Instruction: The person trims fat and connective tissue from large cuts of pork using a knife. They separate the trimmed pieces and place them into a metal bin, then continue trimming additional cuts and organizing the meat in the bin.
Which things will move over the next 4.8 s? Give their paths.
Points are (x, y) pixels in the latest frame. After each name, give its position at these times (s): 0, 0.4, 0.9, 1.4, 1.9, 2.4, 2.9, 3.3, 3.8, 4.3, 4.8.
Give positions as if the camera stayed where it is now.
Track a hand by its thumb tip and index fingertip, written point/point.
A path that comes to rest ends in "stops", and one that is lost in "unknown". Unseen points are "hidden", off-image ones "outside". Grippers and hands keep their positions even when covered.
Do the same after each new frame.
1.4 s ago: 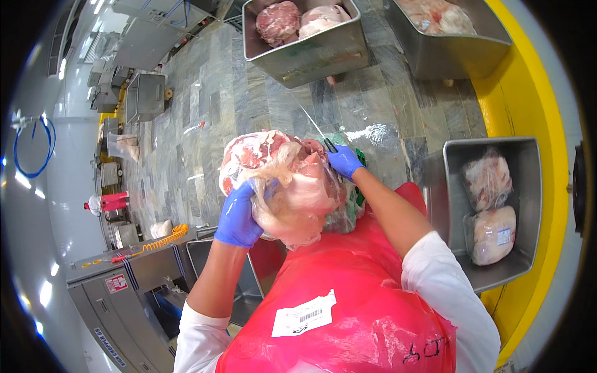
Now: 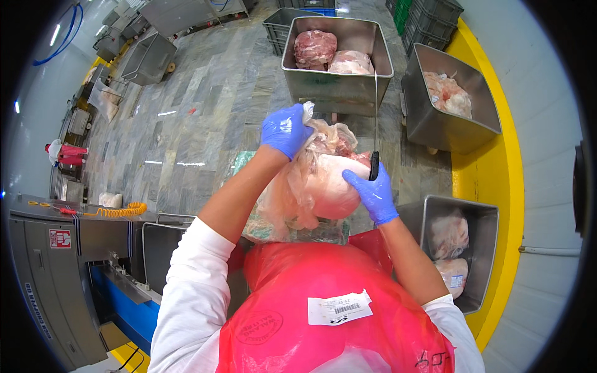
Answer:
black-handled knife: (376, 140) (377, 134) (372, 133) (373, 137) (392, 200) (389, 176) (387, 199) (370, 213) (406, 201) (384, 182) (380, 221)
clear plastic meat wrap: (289, 177) (292, 188) (292, 174) (287, 163) (289, 167) (291, 170) (295, 171) (289, 168) (292, 165) (296, 168) (290, 165)
left hand: (310, 130)/(300, 114) (322, 161)/(303, 113) (296, 154)/(294, 134) (300, 128)/(302, 114) (303, 130)/(306, 125) (305, 131)/(309, 126) (309, 129)/(310, 128) (303, 128)/(304, 128) (306, 130)/(308, 130) (308, 131)/(312, 131) (299, 129)/(300, 130)
right hand: (346, 173)/(361, 157) (347, 164)/(359, 151) (347, 165)/(359, 153) (352, 178)/(362, 163) (424, 249)/(427, 219) (439, 208)/(420, 178) (413, 245)/(408, 215) (376, 254)/(382, 233) (442, 242)/(435, 217) (418, 217)/(409, 194) (385, 263)/(391, 242)

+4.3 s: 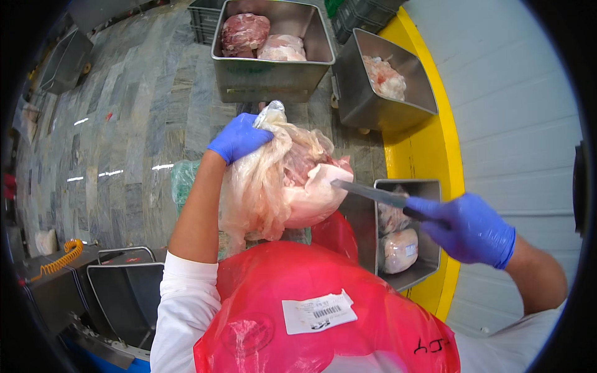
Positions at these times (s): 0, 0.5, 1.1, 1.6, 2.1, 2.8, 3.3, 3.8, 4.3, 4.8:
black-handled knife: (390, 198) (355, 221) (378, 222) (416, 194) (395, 200) (404, 199) (382, 196) (380, 207) (388, 195) (389, 191)
clear plastic meat wrap: (258, 179) (255, 176) (246, 181) (253, 176) (252, 174) (249, 174) (250, 176) (228, 177) (201, 226) (228, 219)
left hand: (271, 134)/(271, 132) (258, 132)/(256, 132) (248, 128)/(247, 126) (254, 131)/(254, 128) (257, 133)/(259, 132) (249, 131)/(251, 128) (251, 135)/(252, 131) (212, 136)/(215, 135) (171, 223)/(162, 213) (234, 219)/(209, 200)
right hand: (430, 229)/(416, 208) (367, 258)/(371, 239) (401, 259)/(403, 235) (454, 221)/(444, 200) (431, 227)/(422, 204) (439, 227)/(432, 207) (410, 225)/(402, 203) (400, 237)/(398, 217) (414, 221)/(408, 200) (418, 217)/(410, 196)

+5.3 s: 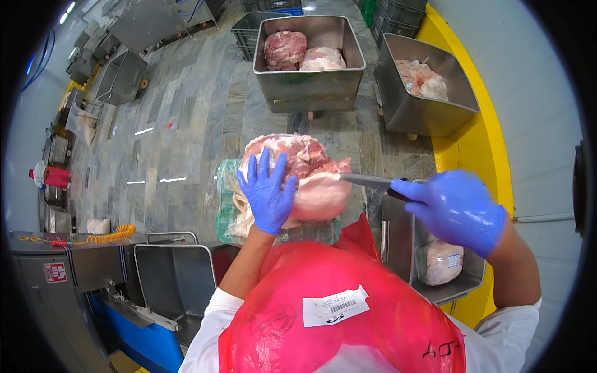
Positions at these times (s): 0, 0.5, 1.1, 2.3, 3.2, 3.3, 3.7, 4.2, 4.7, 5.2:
large pork leg with white fat: (297, 177) (276, 210) (280, 237) (264, 142) (282, 63) stops
black-handled knife: (384, 184) (382, 164) (307, 174) (309, 177) (309, 177) (309, 177) (309, 177) (309, 177) (295, 188) hidden
clear plastic meat wrap: (243, 213) (243, 213) (243, 213) hidden (265, 202) (264, 203) (260, 211) (264, 215) stops
left hand: (291, 182)/(276, 154) (245, 228)/(261, 220) (231, 263)/(242, 247) (181, 137)/(201, 128) (287, 199)/(274, 183) (288, 195)/(277, 181) (286, 199)/(277, 186) (319, 207)/(316, 197) (317, 221)/(311, 222) (309, 169)/(301, 170)
right hand: (422, 208)/(407, 187) (394, 184)/(398, 179) (325, 183)/(325, 171) (292, 61)/(280, 60) (321, 133)/(322, 131) (357, 153)/(359, 154) (413, 224)/(419, 221) (363, 168)/(362, 171) (409, 172)/(411, 173) (405, 161)/(406, 165)

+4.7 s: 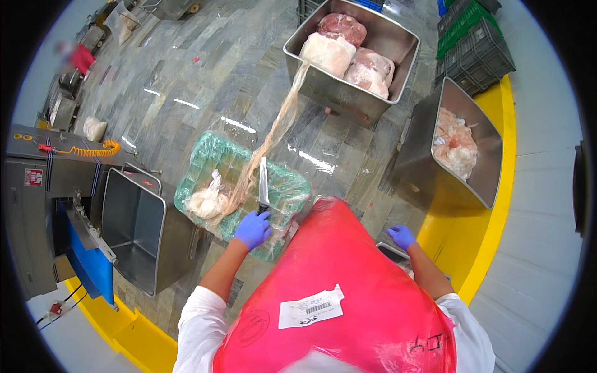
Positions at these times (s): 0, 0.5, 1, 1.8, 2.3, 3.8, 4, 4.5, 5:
large pork leg with white fat: (327, 54) (327, 54) (327, 54) (327, 54) (322, 65) (338, 72) (341, 82) (353, 71) (369, 70)
clear plastic meat wrap: (227, 199) (227, 199) (227, 199) (290, 115) (293, 148) (289, 132) (288, 136) (286, 120) (293, 123)
left hand: (270, 231)/(265, 229) (285, 182)/(278, 177) (304, 117)/(295, 109) (315, 77)/(302, 91) (316, 82)/(314, 92) (309, 68)/(307, 73) (306, 71)/(306, 77) (299, 54)/(301, 59) (284, 60)/(286, 68)
right hand: (387, 230)/(390, 230) (391, 216)/(391, 219) (420, 160)/(419, 165) (386, 90)/(388, 92) (303, 62)/(303, 58) (313, 70)/(311, 68) (316, 80)/(320, 80) (326, 59)/(329, 60) (358, 66)/(357, 68)

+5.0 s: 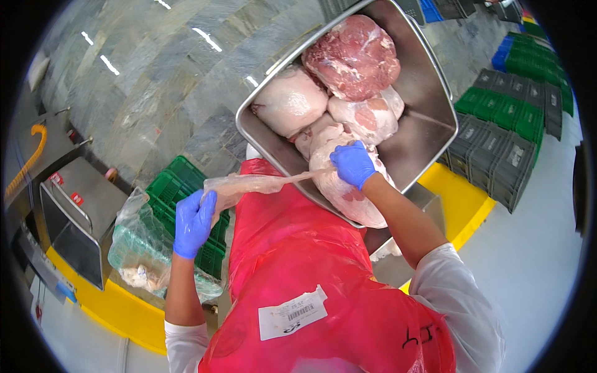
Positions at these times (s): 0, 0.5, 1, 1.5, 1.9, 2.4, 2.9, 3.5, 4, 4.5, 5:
large pork leg with white fat: (351, 179) (358, 187) (359, 186) (357, 183) (357, 185) (358, 188) (356, 187) (357, 185) (357, 184) (366, 185) (361, 180)
clear plastic meat wrap: (224, 189) (221, 219) (214, 205) (221, 203) (224, 204) (226, 209) (224, 211) (225, 213) (221, 203) (253, 172) (243, 182)
left hand: (213, 193)/(213, 204) (329, 174)/(325, 155) (343, 154)/(343, 161) (339, 159)/(337, 167) (334, 146)/(341, 156) (338, 139)/(343, 145) (336, 130)/(336, 138) (325, 138)/(326, 144) (326, 147)/(323, 151) (324, 175)/(316, 183) (333, 147)/(340, 154)
right hand: (342, 161)/(339, 161) (352, 157)/(344, 151) (356, 157)/(347, 151) (359, 158)/(350, 150) (358, 160)/(349, 152) (359, 161)/(349, 153) (358, 162)/(349, 153) (358, 161)/(350, 152) (341, 169)/(336, 164) (333, 185)/(335, 180) (351, 186)/(350, 180)

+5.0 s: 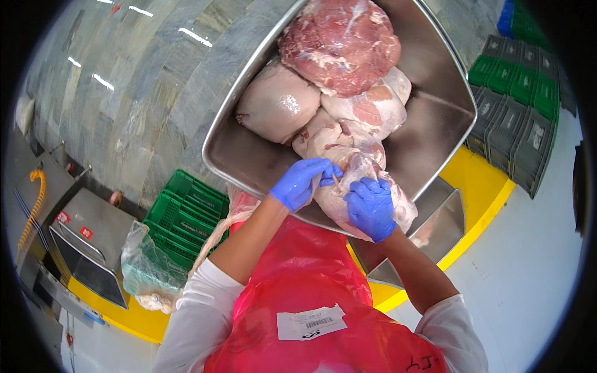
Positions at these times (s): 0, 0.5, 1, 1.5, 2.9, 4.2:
large pork leg with white fat: (364, 194) (357, 194) (356, 195) (348, 200) (290, 123) (290, 123)
clear plastic meat wrap: (222, 226) (219, 236) (221, 237) (279, 194) (314, 200) (237, 244)
left hand: (325, 162)/(334, 168) (333, 147)/(328, 146) (330, 144)/(335, 151) (317, 152)/(325, 155) (314, 230)/(304, 229) (310, 172)/(313, 161)
right hand: (350, 207)/(348, 200) (366, 200)/(358, 198) (396, 213)/(408, 198) (406, 215)/(389, 205) (323, 156)/(318, 157) (313, 149)/(320, 148)

